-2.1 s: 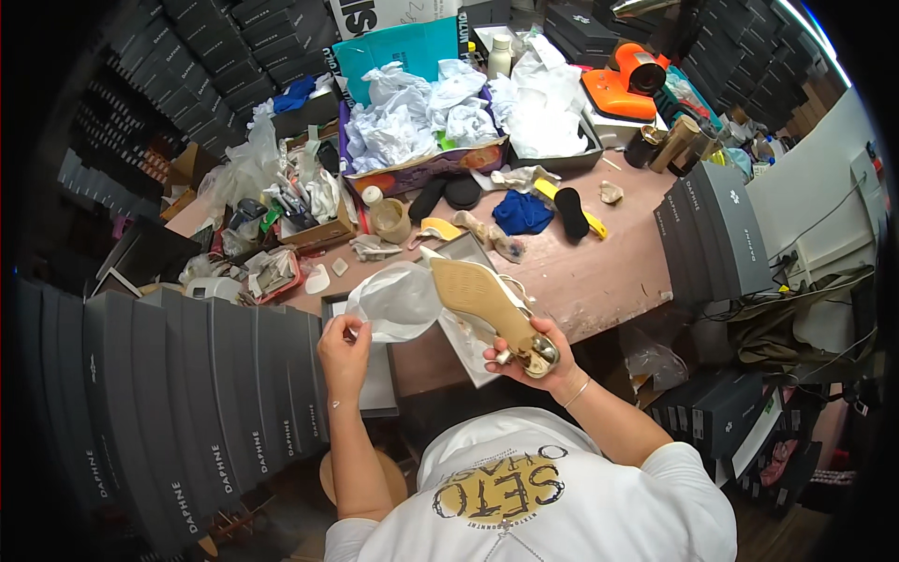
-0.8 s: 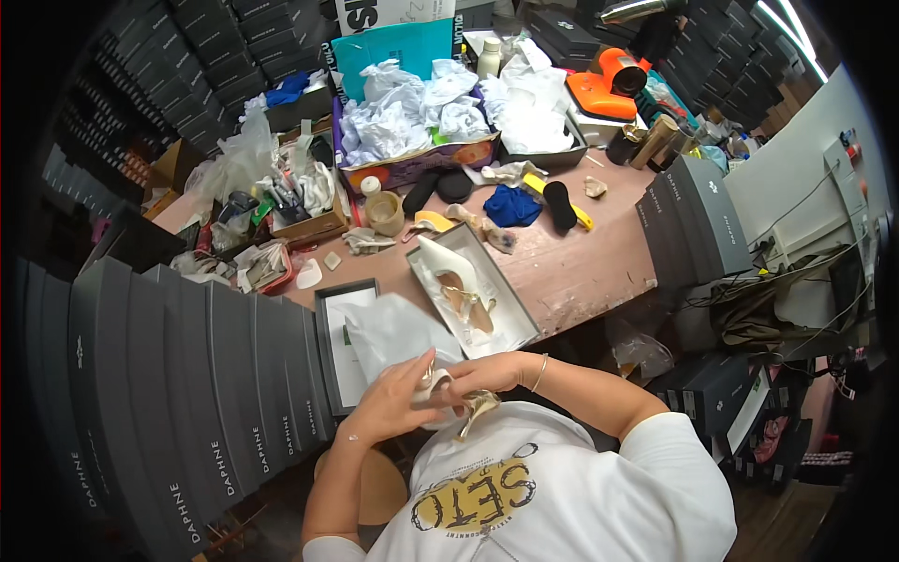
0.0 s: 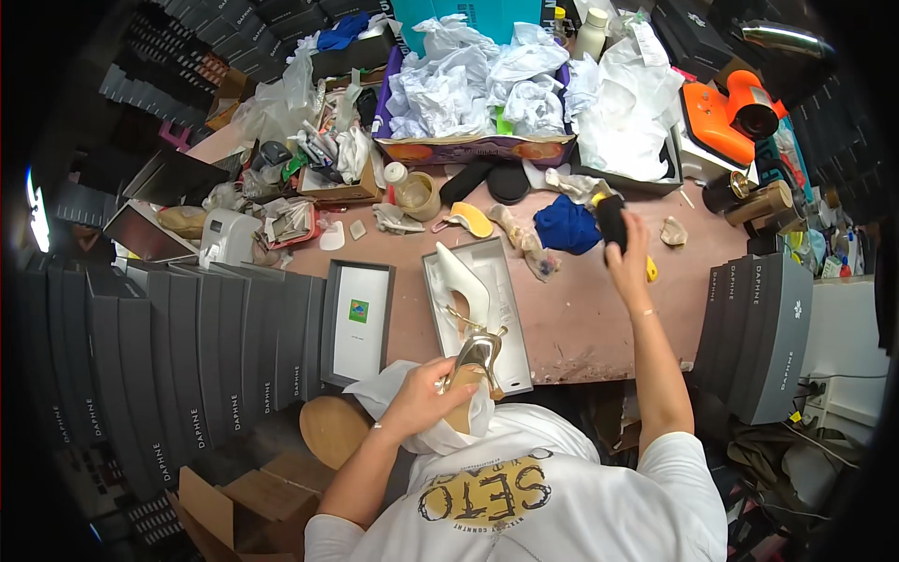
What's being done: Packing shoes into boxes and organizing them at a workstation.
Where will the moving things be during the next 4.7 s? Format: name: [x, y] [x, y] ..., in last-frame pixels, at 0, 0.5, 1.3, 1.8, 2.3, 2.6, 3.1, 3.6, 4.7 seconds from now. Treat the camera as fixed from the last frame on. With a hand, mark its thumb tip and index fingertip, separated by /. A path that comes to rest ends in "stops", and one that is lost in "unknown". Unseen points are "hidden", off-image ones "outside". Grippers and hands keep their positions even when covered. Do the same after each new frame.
white slingback high-heel shoe: [466, 382] [434, 371] [414, 340] [427, 347] [432, 343] [460, 323] [412, 333] [527, 347] [551, 339]
translucent white shoe bag: [421, 410] [433, 410] [345, 293] [347, 308] [354, 308] [424, 325] [391, 323] [514, 346] [545, 342]
translucent white shoe bag: [494, 302] [494, 302] [494, 302] [494, 302] [494, 302] [494, 302] [494, 302] [494, 302] [456, 281]
black oval sponge: [612, 223] [506, 290] [554, 236] stops
left hand: [474, 388]/[473, 373] [437, 376]/[445, 359] [376, 341]/[374, 325] [380, 349]/[393, 332] [395, 363]/[404, 340] [473, 415]/[494, 407] [377, 336]/[394, 318] [476, 367]/[468, 321] [486, 331]/[481, 320]
right hand: [611, 254]/[618, 220] [530, 323]/[519, 293] [431, 366]/[431, 347] [429, 352]/[427, 339] [453, 330]/[430, 348] [392, 338]/[393, 325] [389, 352]/[395, 324] [516, 365]/[517, 342] [544, 373]/[552, 350]

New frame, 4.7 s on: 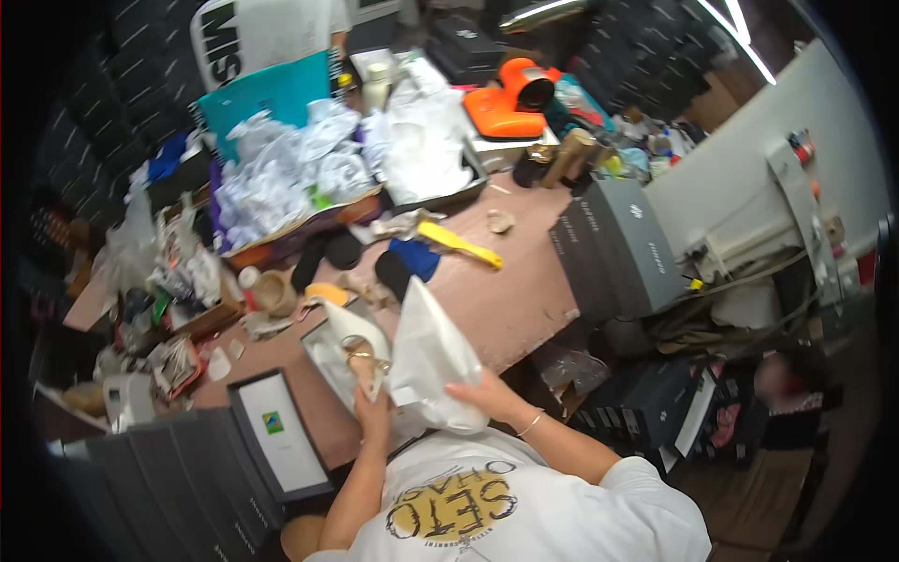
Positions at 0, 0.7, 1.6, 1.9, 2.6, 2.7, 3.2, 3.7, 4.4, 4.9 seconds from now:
white slingback high-heel shoe: [438, 358] [454, 323] [379, 368] hidden hidden hidden hidden hidden hidden hidden
white slingback high-heel shoe: [358, 351] [241, 425] [241, 425] [241, 425] [251, 430] [248, 428] [238, 430] [363, 426] [319, 523] outside
translucent white shoe bag: [433, 358] [428, 339] [368, 395] [368, 355] [368, 355] [368, 355] [368, 355] hidden hidden hidden
translucent white shoe bag: [337, 358] [287, 409] [287, 409] [287, 409] [287, 409] [287, 409] [281, 406] [300, 401] [252, 349] [344, 425]
white divider sheet: hidden [377, 398] [303, 348] [364, 368] [347, 384] stops
left hand: [384, 386]/[375, 380] [357, 415]/[348, 392] [294, 348]/[283, 340] [380, 381]/[384, 375] [292, 439]/[292, 434] [293, 434]/[284, 431] [331, 439]/[319, 431] [257, 392]/[247, 389] [262, 394]/[251, 376] [371, 491]/[366, 459]
right hand: [449, 387]/[445, 367] [455, 352]/[453, 322] [395, 406]/[393, 383] [409, 443]/[390, 402] [381, 418]/[368, 372] [356, 434]/[342, 394] [323, 422]/[320, 379] [420, 420]/[405, 375] [448, 467]/[417, 414] [438, 426]/[415, 444]

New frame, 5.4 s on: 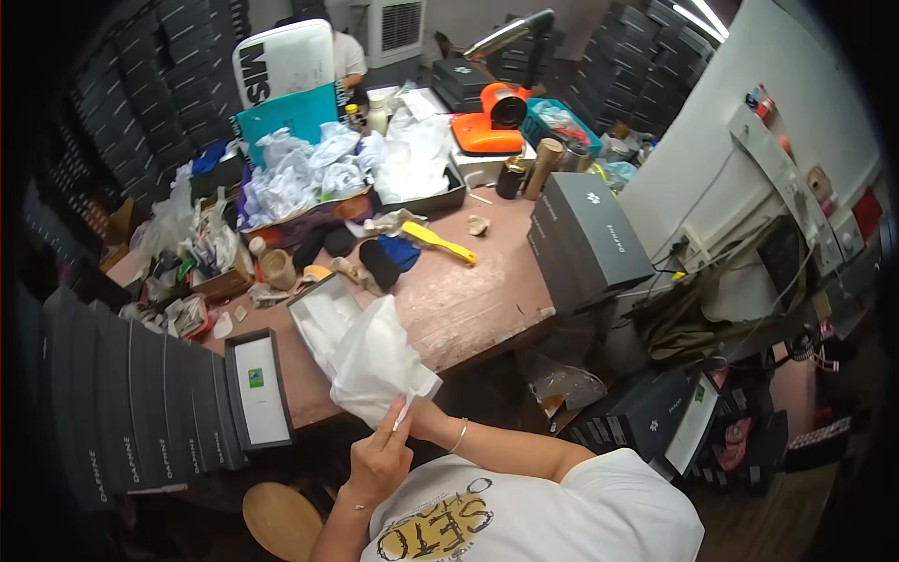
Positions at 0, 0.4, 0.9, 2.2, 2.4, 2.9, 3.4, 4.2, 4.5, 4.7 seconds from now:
white slingback high-heel shoe: [386, 372] [312, 365] [270, 291] hidden hidden hidden hidden hidden hidden hidden
translucent white shoe bag: [379, 362] [375, 376] [386, 352] [329, 330] [349, 346] hidden hidden hidden hidden hidden
gray shoebox base: [334, 326] [334, 326] [334, 326] [334, 326] [334, 326] [338, 350] [346, 359] [609, 245] [591, 224] [595, 227]
gray Daphne shoebox lid: [258, 389] [258, 389] [258, 389] [258, 389] [261, 392] [338, 336] [348, 351] [629, 209] [633, 199] [640, 208]
left hand: [401, 445]/[408, 417] [398, 471]/[413, 455] [339, 448]/[330, 401] [299, 375]/[275, 368] [299, 404]/[284, 395] [324, 381]/[324, 371] [336, 391]/[342, 393] [528, 327]/[518, 298] [560, 250]/[544, 269] [572, 251]/[567, 277]
right hand: [383, 381]/[375, 362] [379, 393]/[366, 368] [374, 382]/[367, 356] [342, 342]/[336, 300] [350, 340]/[345, 310] [364, 327]/[378, 304] [370, 360]/[384, 348] [663, 224]/[661, 225] [653, 232]/[660, 220] [658, 237]/[665, 225]

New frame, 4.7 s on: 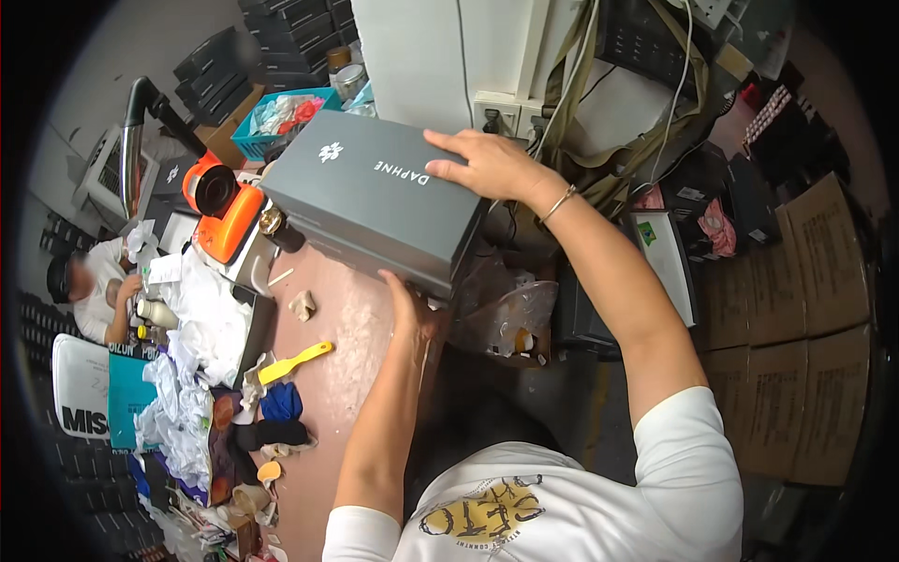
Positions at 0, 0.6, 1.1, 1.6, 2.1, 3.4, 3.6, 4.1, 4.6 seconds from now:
gray shoebox base: [369, 225] hidden hidden [285, 328] stops
gray Daphne shoebox lid: [377, 183] hidden hidden [310, 236] stops
gray shoebox base: hidden hidden hidden [350, 559] [327, 516] [311, 538] stops
gray Daphne shoebox lid: hidden hidden hidden [336, 559] [314, 517] outside stops
white slingback high-heel shoe: hidden hidden hidden hidden hidden [305, 544] [326, 556] [331, 558] [322, 553]
translucent white shoe bag: hidden hidden hidden hidden hidden [307, 534] [327, 545] [335, 548] [323, 547]
left hand: [378, 265]/[408, 267] [356, 483]/[346, 470] outside outside/[357, 548] [335, 539]/[338, 528] [349, 548]/[329, 549] outside/[315, 553] outside/[313, 548] outside/[313, 546]

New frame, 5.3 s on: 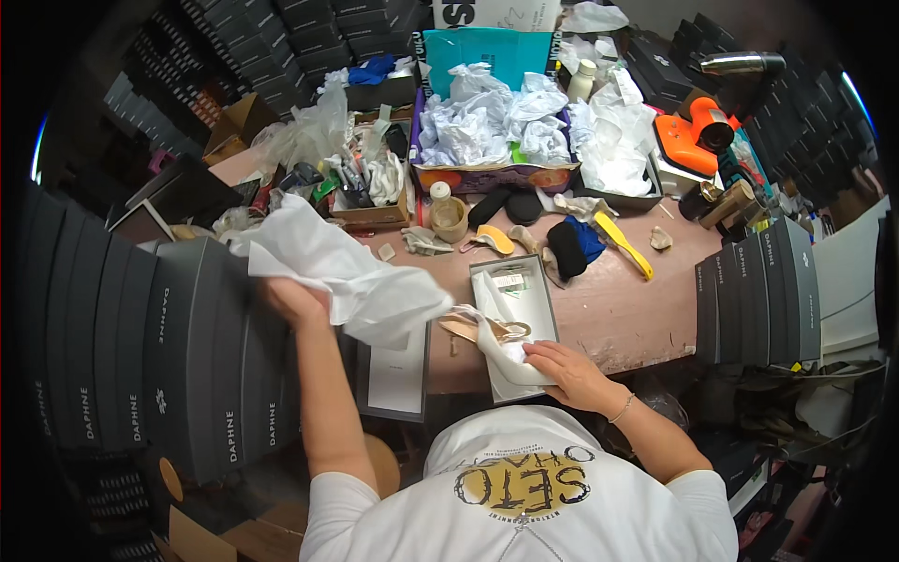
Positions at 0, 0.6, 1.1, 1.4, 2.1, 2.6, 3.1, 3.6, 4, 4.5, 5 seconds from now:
white slingback high-heel shoe: [494, 341] [484, 364] [465, 355] [478, 358] [469, 377] [479, 367] [468, 365] [468, 373] [474, 364] [466, 362] [472, 355]
translucent white shoe bag: [344, 274] [391, 306] stops
crumpled paper stuffing wad: [514, 351] [494, 355] [508, 302] [520, 323] [520, 323] [520, 323] [520, 323] [520, 323] [520, 323] [520, 323] [511, 326]
left hand: [283, 243]/[307, 225] [483, 379]/[491, 349] [476, 378]/[452, 345] [492, 383]/[460, 349] [438, 322]/[440, 311] [450, 300]/[458, 296] [436, 307]/[438, 302] [439, 313]/[448, 303] [443, 304]/[453, 302] [446, 369]/[479, 358] [481, 372]/[474, 348]
right hand: [547, 385]/[529, 362] [513, 360]/[501, 342] [502, 337]/[503, 312] [450, 347]/[461, 343] [451, 390]/[451, 383] [446, 348]/[454, 342] [439, 337]/[441, 317] [464, 397]/[458, 367] [452, 376]/[462, 368] [466, 378]/[458, 383] [512, 344]/[515, 321]

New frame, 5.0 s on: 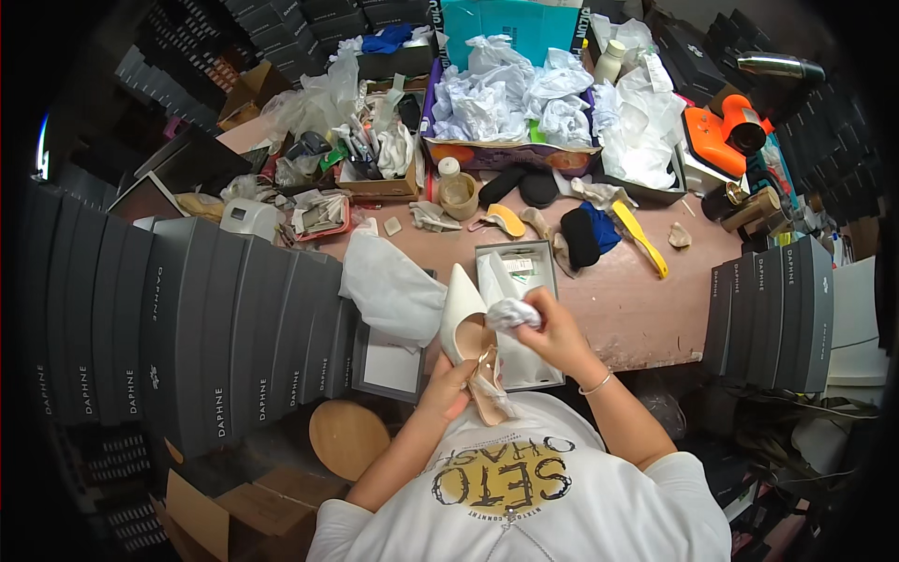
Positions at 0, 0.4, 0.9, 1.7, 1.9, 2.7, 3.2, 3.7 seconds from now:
white slingback high-heel shoe: [469, 341] [469, 340] [474, 329] [438, 325] [447, 343] [461, 340] [457, 343] [477, 348]
crumpled paper stuffing wad: [511, 316] [470, 336] hidden hidden hidden hidden hidden hidden
left hand: [476, 361]/[472, 334] [466, 355]/[466, 331] [458, 323]/[482, 314] [430, 315]/[477, 300] [410, 312]/[455, 296] [408, 361]/[439, 356] [386, 363]/[417, 359] [439, 384]/[427, 314]
right hand: [510, 335]/[516, 310] [478, 367]/[470, 347] [468, 298]/[459, 251] [467, 413]/[466, 400] [493, 382]/[481, 389] [514, 323]/[501, 346] [519, 327]/[505, 348] [503, 352]/[504, 382]

